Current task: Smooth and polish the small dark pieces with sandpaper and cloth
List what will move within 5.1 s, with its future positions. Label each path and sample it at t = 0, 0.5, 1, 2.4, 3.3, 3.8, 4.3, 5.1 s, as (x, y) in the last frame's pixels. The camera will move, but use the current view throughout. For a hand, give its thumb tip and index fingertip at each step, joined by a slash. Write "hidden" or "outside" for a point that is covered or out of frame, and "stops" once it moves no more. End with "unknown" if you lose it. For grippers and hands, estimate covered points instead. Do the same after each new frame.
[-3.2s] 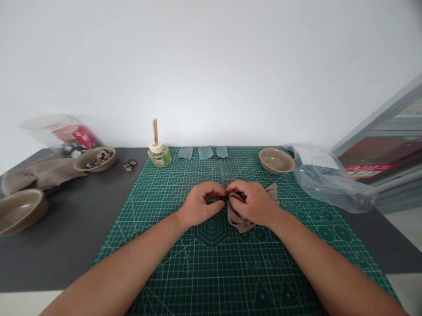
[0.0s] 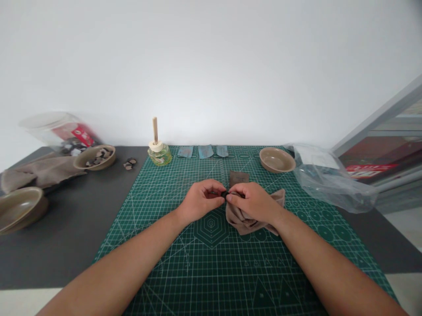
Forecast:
left hand: (225, 201)/(226, 192) (228, 202)/(225, 193) (229, 203)/(227, 196) (224, 203)/(224, 194) (227, 203)/(225, 199) (224, 205)/(226, 202) (225, 205)/(226, 200) (227, 204)/(225, 197)
right hand: (228, 195)/(228, 201) (227, 195)/(230, 201) (226, 195)/(229, 203) (233, 186)/(231, 198) (227, 199)/(230, 199) (228, 202)/(230, 198) (231, 202)/(231, 198) (233, 199)/(233, 198)

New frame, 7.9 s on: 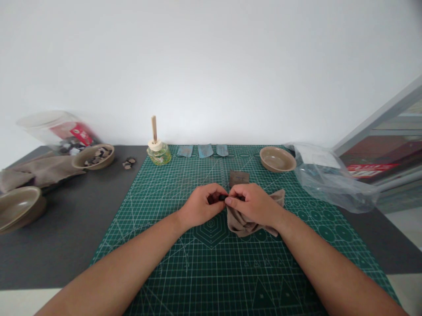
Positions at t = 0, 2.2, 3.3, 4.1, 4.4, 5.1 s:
brown polishing cloth: (249, 224) hidden (278, 197) (268, 205) (259, 216) (253, 216)
small dark piece: (127, 166) (127, 166) (118, 167) (200, 173) (236, 189) (225, 190)
left hand: (224, 203)/(227, 200) (227, 201)/(229, 193) (135, 166)/(125, 168) (200, 175)/(195, 173) (226, 192)/(231, 186) (225, 197)/(228, 184)

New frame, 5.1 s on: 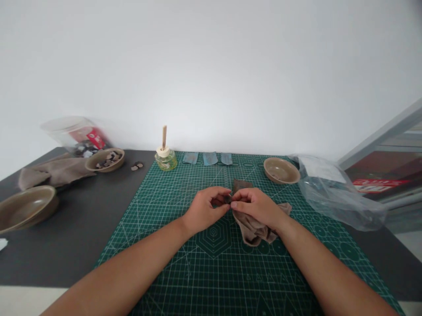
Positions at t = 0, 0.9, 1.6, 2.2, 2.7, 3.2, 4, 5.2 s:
left hand: (228, 206)/(231, 193) (229, 205)/(231, 196) (230, 210)/(234, 203) (230, 209)/(234, 202) (228, 210)/(236, 201) (228, 208)/(239, 202) (224, 211)/(237, 202) (232, 205)/(229, 197)
right hand: (230, 204)/(230, 206) (234, 199)/(232, 198) (232, 204)/(229, 200) (232, 206)/(226, 204) (231, 206)/(228, 202) (230, 207)/(228, 202) (234, 209)/(227, 202) (233, 199)/(226, 198)

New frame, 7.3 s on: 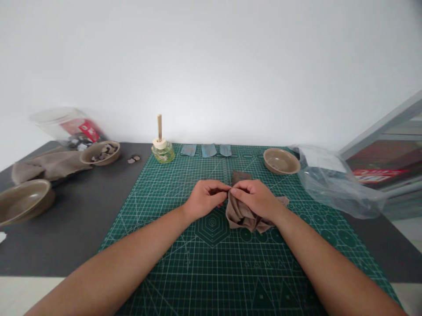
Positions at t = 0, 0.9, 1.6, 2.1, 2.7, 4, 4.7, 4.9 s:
left hand: (229, 196)/(234, 194) (231, 190)/(228, 186) (231, 193)/(231, 186) (230, 192)/(232, 186) (231, 195)/(235, 193) (230, 193)/(231, 187) stops

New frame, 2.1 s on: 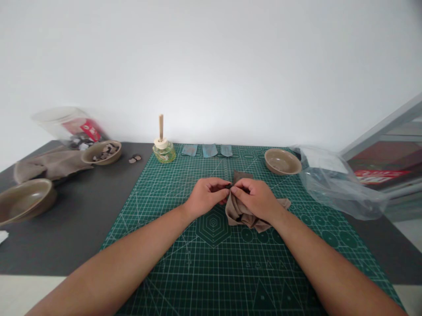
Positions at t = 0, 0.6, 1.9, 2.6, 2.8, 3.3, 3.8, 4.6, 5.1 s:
left hand: (231, 193)/(233, 187) (232, 196)/(236, 193) (231, 193)/(233, 188) (231, 193)/(232, 188) (232, 194)/(234, 189) (233, 197)/(236, 196) stops

